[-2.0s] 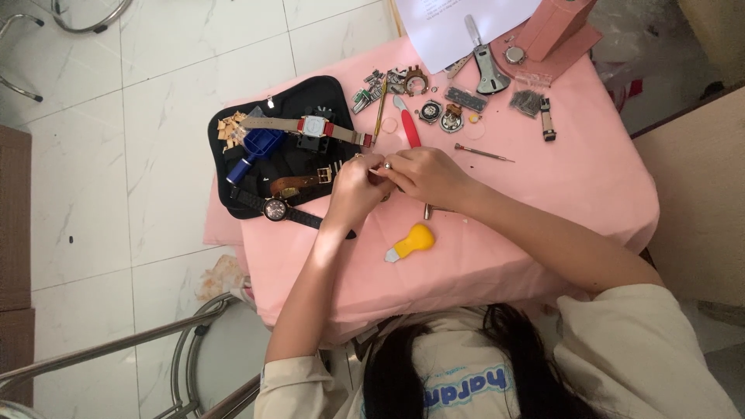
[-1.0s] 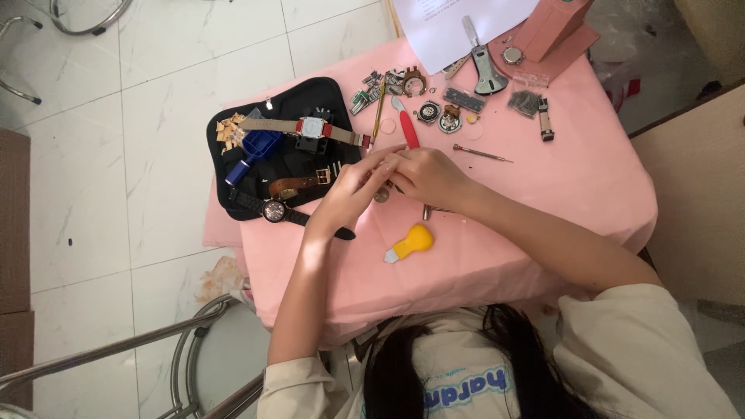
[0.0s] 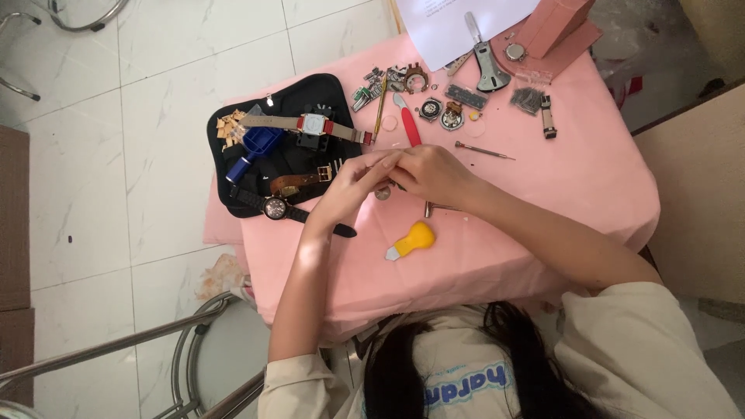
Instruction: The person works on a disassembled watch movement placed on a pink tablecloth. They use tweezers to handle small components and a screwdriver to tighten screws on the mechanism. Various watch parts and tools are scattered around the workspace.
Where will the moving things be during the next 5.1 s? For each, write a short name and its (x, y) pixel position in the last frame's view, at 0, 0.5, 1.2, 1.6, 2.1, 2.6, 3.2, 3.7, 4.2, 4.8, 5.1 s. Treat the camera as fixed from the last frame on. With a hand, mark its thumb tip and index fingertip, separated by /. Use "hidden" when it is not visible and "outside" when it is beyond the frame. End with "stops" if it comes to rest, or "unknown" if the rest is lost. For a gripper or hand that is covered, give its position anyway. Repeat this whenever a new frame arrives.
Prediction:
small watchmaker's hammer: (442, 207) (442, 207) (442, 207) (442, 207) (442, 207) (442, 207) (480, 216) (481, 172) (429, 179) stops
left hand: (391, 161)/(407, 154) (395, 164)/(405, 161) (391, 179)/(394, 171) (391, 179)/(397, 181) (388, 180)/(394, 187) (397, 176)/(402, 179) (397, 179)/(404, 169) (401, 181)/(404, 168) (405, 172)/(409, 180) stops
right hand: (391, 171)/(400, 170) (396, 168)/(404, 167) (393, 171)/(396, 161) (388, 172)/(388, 154) (377, 170)/(385, 166) (428, 154)/(427, 139) (531, 239)/(516, 216) (545, 194)/(538, 182) (500, 178)/(489, 177) (501, 177)/(489, 176) (497, 176)/(482, 175)

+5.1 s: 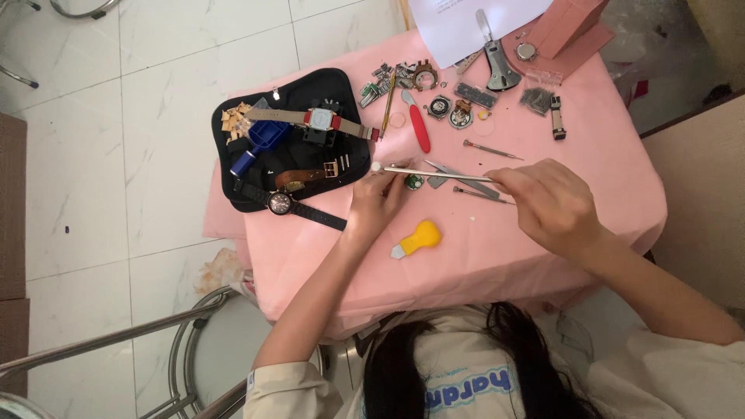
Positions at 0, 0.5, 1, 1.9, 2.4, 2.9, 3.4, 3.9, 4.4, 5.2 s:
small watchmaker's hammer: (435, 175) (440, 173) (444, 185) (440, 182) (430, 180) (443, 142) (436, 141) (434, 138) (400, 253) (424, 345)
right hand: (504, 174)/(488, 173) (505, 177)/(486, 175) (495, 194)/(488, 196) (476, 173)/(470, 174) (445, 169)/(451, 169) (456, 126)/(463, 141) (449, 126)/(461, 132) (446, 123)/(455, 129) (391, 226)/(410, 226) (387, 335)/(398, 323)

